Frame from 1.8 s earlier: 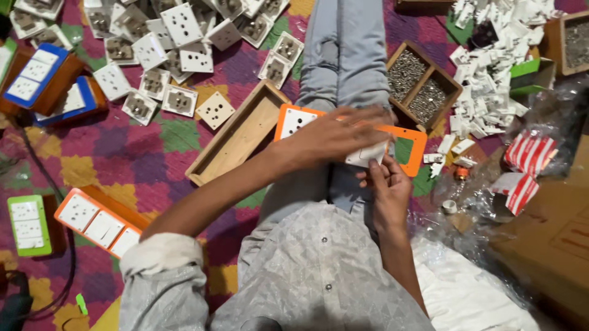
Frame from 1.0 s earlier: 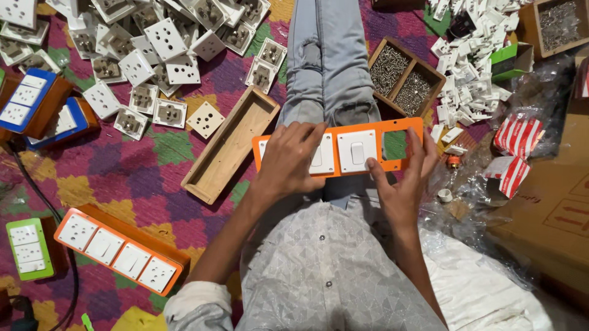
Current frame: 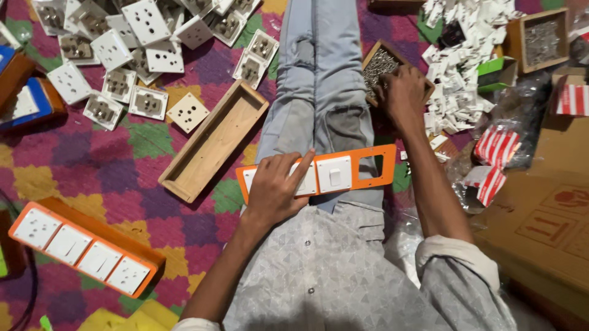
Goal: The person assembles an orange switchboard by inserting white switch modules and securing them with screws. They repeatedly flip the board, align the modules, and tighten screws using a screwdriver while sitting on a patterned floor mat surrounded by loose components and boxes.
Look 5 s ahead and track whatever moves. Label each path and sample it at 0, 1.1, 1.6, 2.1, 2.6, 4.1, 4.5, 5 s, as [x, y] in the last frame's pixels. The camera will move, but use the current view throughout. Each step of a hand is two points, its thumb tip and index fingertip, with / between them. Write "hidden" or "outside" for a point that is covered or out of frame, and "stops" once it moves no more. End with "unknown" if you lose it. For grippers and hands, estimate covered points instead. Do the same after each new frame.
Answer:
left hand: [307, 195]/[313, 150] [306, 198]/[326, 161] [307, 200]/[325, 159] [307, 199]/[323, 157] [307, 197]/[323, 157] [311, 194]/[329, 162] stops
right hand: [380, 89]/[383, 80] [377, 79]/[388, 78] [406, 67]/[406, 73] [432, 102]/[428, 106] [413, 141]/[421, 143] [349, 163]/[354, 150] [360, 166]/[354, 158] [357, 164]/[353, 155]

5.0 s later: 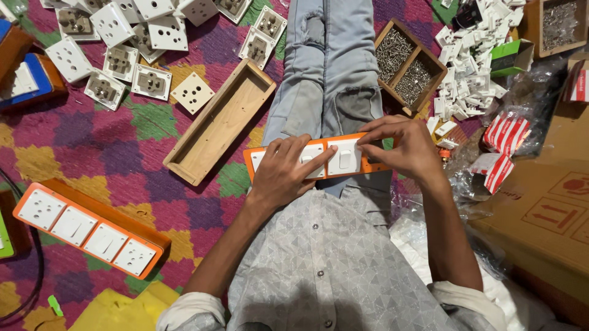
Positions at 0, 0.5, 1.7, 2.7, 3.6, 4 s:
orange switchboard faceplate: [325, 157] [325, 158] [286, 107] [317, 131] stops
white switch module: [344, 157] [345, 157] [291, 104] [317, 120] stops
left hand: [317, 182]/[336, 148] [316, 180]/[336, 147] [271, 123]/[304, 89] [294, 124]/[333, 109] [296, 122]/[331, 114] [297, 121]/[332, 117]
right hand: [364, 149]/[360, 140] [363, 144]/[366, 141] [410, 91]/[412, 83] [413, 79]/[416, 77] [339, 110]/[341, 101] [340, 109]/[342, 99]

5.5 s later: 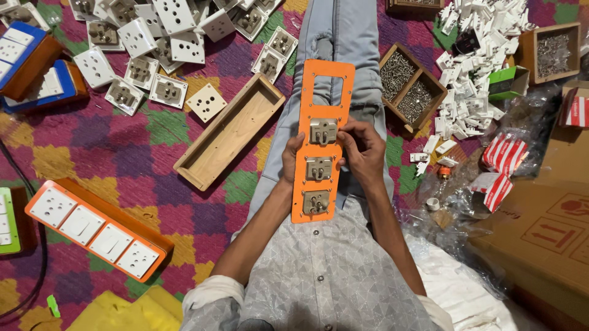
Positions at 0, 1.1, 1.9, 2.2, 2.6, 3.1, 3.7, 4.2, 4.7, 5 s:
orange switchboard faceplate: [322, 143] [332, 133] [333, 136] [333, 136] [334, 136] [332, 135] [332, 136] [331, 135] [342, 134] [351, 157]
white switch module: [323, 131] [332, 125] [332, 125] [332, 128] [332, 128] [332, 126] [331, 127] [329, 125] [345, 126] [344, 148]
left hand: [299, 132]/[334, 128] [335, 126]/[330, 110] [334, 126]/[327, 114] [334, 128]/[328, 112] [335, 128]/[328, 111] [334, 128]/[327, 112] [334, 128]/[325, 114] [331, 125]/[324, 105] [339, 155]/[348, 111] [322, 175]/[345, 129]
right hand: [340, 133]/[344, 122] [345, 143]/[355, 120] [393, 91]/[397, 84] [395, 91]/[400, 88] [394, 82]/[397, 79] [363, 114]/[361, 110] [346, 110]/[358, 101] [348, 144]/[345, 141] [367, 151]/[365, 139] [375, 168]/[376, 152]

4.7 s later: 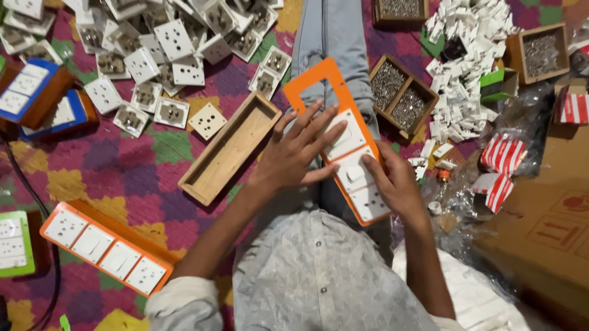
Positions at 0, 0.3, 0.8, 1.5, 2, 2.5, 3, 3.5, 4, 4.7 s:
orange switchboard faceplate: [339, 143] [349, 164] [347, 205] [301, 118] [312, 132] stops
white switch module: [341, 135] [342, 157] [327, 201] [304, 143] [313, 148] stops
left hand: [337, 163]/[342, 120] [322, 184]/[341, 138] [297, 209]/[316, 180] [290, 162]/[316, 147] [295, 159]/[327, 153] [298, 159]/[328, 154] stops
right hand: [364, 159]/[363, 147] [374, 175]/[374, 158] [362, 204]/[356, 185] [398, 119]/[400, 112] [404, 121]/[403, 117] [405, 122]/[404, 118] [412, 117]/[418, 117] [348, 160]/[352, 153] [335, 160]/[335, 152] [333, 160]/[334, 154]

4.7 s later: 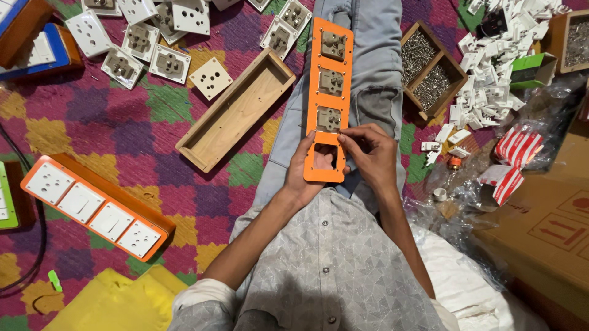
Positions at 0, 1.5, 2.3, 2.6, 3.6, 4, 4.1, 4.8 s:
orange switchboard faceplate: [329, 101] [327, 101] [327, 100] [326, 100] [327, 101] [327, 102] [328, 101] [384, 114]
white switch module: [328, 120] [326, 118] [325, 118] [325, 118] [325, 119] [326, 120] [327, 119] [385, 127]
left hand: [311, 132]/[335, 129] [305, 131]/[330, 125] [304, 130]/[331, 126] [302, 130]/[331, 126] [301, 131]/[331, 127] [295, 130]/[337, 127] [292, 132]/[337, 129] [350, 139]/[359, 125]
right hand: [342, 136]/[344, 130] [341, 135]/[344, 129] [334, 141]/[343, 128] [337, 152]/[344, 138] [336, 152]/[348, 143] [314, 189]/[325, 160] [316, 184]/[323, 158] [436, 178]/[409, 181]

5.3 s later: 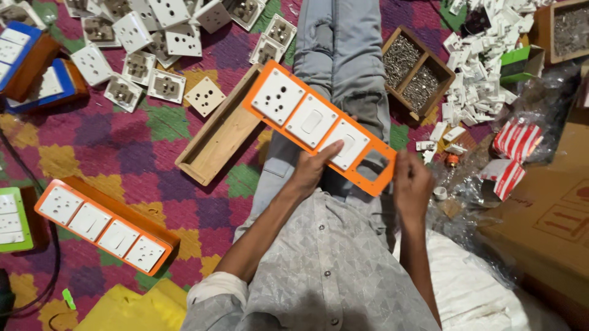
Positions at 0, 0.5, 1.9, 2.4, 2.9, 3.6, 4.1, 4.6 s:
white switch module: [344, 144] [346, 159] [344, 163] [345, 161] stops
left hand: [341, 145]/[346, 130] [344, 159]/[351, 142] [343, 163]/[351, 139] [343, 161]/[349, 142] [345, 161]/[349, 146] stops
right hand: [406, 152]/[394, 158] [400, 79]/[405, 70] [419, 86]/[418, 78] [380, 118]/[377, 102] [382, 116]/[376, 105] [366, 150]/[365, 147] [353, 147]/[365, 140] [353, 143]/[372, 137]

